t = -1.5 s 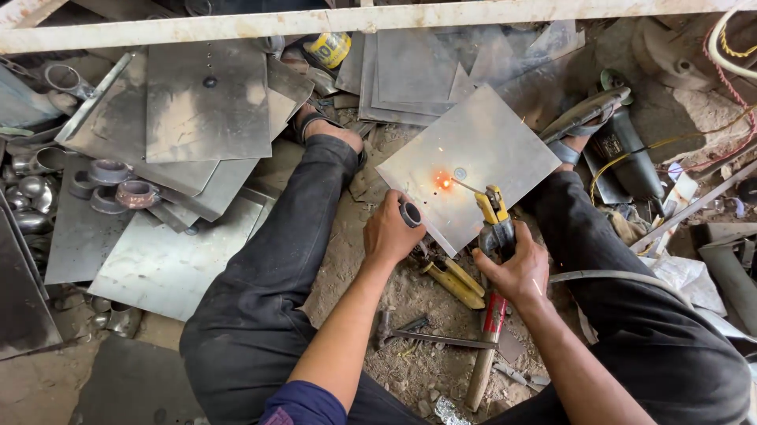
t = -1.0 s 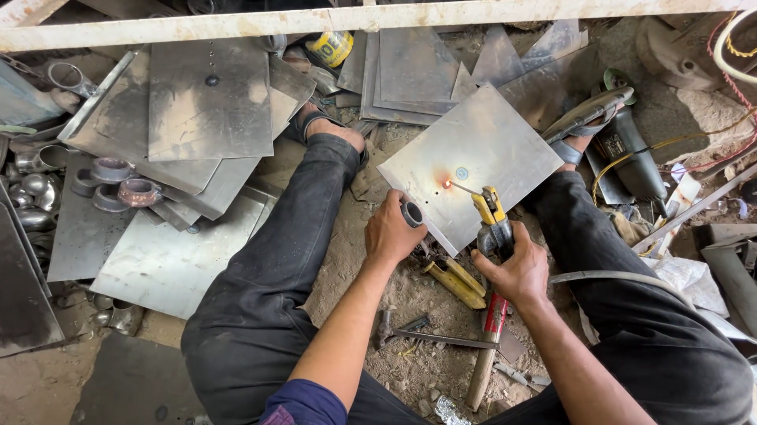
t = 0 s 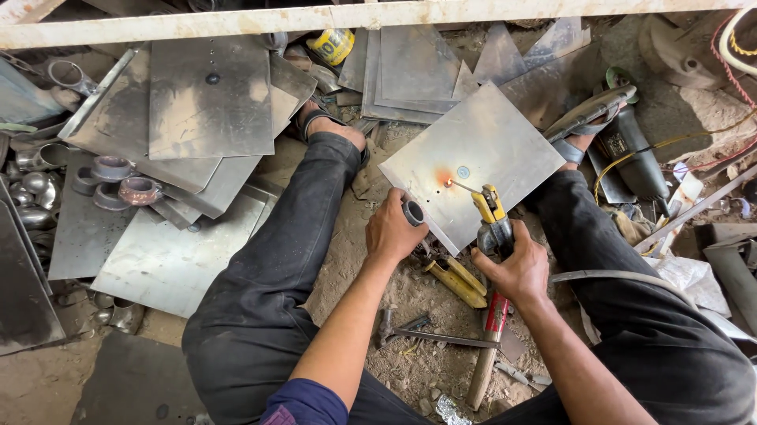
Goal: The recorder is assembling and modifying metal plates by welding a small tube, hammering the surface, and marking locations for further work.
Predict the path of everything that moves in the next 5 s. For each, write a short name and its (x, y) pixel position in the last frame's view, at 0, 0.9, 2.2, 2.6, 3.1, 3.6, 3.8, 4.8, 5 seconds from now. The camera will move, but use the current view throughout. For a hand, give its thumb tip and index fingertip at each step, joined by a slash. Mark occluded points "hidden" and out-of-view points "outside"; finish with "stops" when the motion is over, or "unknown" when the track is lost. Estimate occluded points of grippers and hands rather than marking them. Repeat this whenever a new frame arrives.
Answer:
yellow welding electrode holder: (493, 220) (523, 213) (513, 212) (502, 217) (499, 217) (504, 223) (504, 217) (496, 220) (511, 219)
left hand: (422, 225)/(405, 199) (421, 223)/(404, 202) (423, 218)/(407, 200) (420, 209)/(407, 198) (422, 222)/(405, 198) (423, 223)/(406, 197) (420, 213)/(406, 198) (426, 220)/(405, 197) (423, 220)/(406, 197)
right hand: (478, 253)/(503, 235) (496, 246)/(512, 231) (486, 243)/(512, 226) (481, 249)/(508, 233) (479, 250)/(506, 233) (480, 250)/(505, 228) (482, 247)/(511, 230) (477, 253)/(504, 231) (485, 246)/(509, 227)

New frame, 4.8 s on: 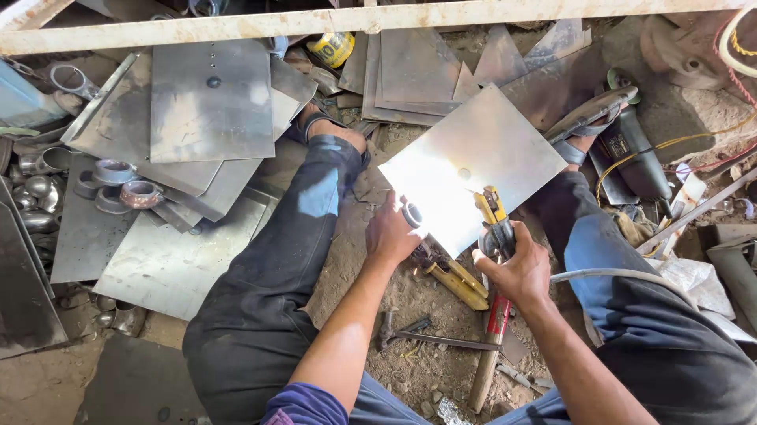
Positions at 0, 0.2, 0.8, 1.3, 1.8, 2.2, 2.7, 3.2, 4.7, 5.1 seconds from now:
right hand: (476, 254)/(503, 232) (483, 247)/(508, 228) (475, 252)/(503, 231) (477, 253)/(503, 233) (483, 251)/(508, 232) (481, 250)/(511, 233) (476, 253)/(504, 230) (480, 253)/(506, 235) (709, 420)/(702, 398) (507, 300)/(523, 306)

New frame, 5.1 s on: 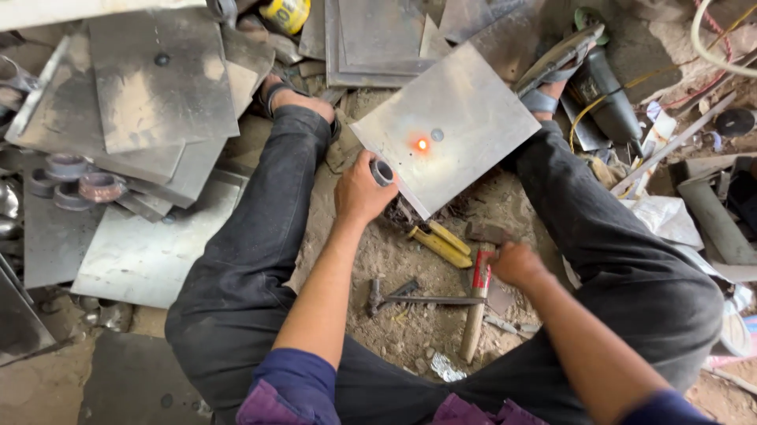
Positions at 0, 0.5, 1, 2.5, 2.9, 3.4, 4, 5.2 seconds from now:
red-handled hammer: (481, 279) (495, 266) (504, 235) (485, 151) (446, 165) (441, 174) (454, 157) (455, 150)
small metal tube: (382, 171) (383, 175) (382, 176) (380, 179) (372, 177) (385, 188) (371, 185) (381, 183)
shiny metal plate with small holes: (446, 129) (444, 132) (446, 134) (438, 137) (433, 132) (447, 146) (431, 142) (437, 144)
right hand: (492, 260)/(509, 264) (484, 269)/(493, 276) (496, 257)/(498, 263) (487, 176)/(489, 189) (461, 191)/(477, 217) (452, 187)/(472, 211) (480, 171)/(485, 198) (463, 174)/(477, 179)

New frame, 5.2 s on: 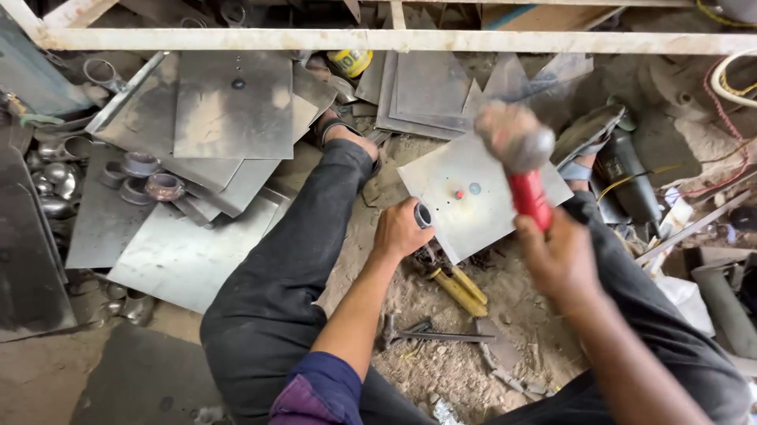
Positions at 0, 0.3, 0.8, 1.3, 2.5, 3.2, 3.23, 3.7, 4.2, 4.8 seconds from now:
red-handled hammer: (529, 198) (529, 199) (503, 225) (524, 210) (546, 226) (496, 207) (493, 196) (475, 207) (478, 218) (523, 209)
right hand: (511, 221)/(520, 228) (525, 222)/(523, 248) (510, 247)/(512, 270) (519, 238)/(523, 262) (517, 243)/(520, 252) (497, 226)/(507, 246) (499, 222)/(506, 247) (487, 223)/(496, 241) (490, 236)/(503, 255) (532, 234)/(527, 260)

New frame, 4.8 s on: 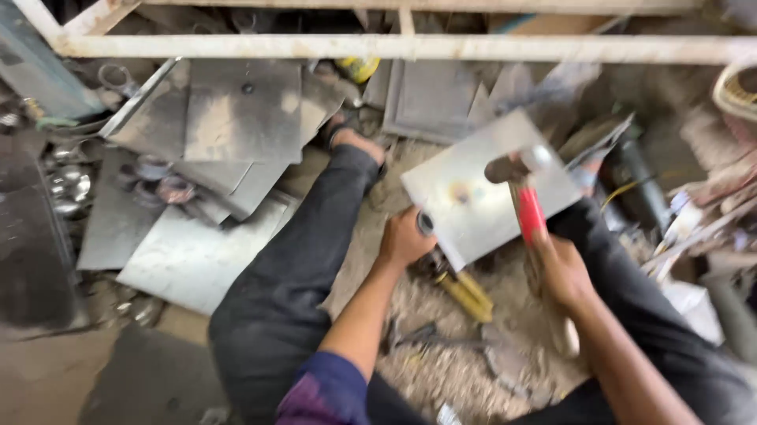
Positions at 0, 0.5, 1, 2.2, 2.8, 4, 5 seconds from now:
red-handled hammer: (529, 213) (476, 220) (525, 205) (519, 227) (508, 210) (548, 188) (515, 239)
left hand: (439, 229)/(431, 216) (437, 232)/(428, 215) (432, 232)/(423, 216) (432, 228)/(424, 212) (427, 221)/(416, 202) (433, 228)/(424, 214) (437, 227)/(428, 215)
right hand: (537, 237)/(533, 264) (508, 240)/(505, 259) (538, 225)/(527, 253) (510, 241)/(518, 261) (517, 237)/(526, 236) (529, 217)/(522, 236) (510, 237)/(511, 250)

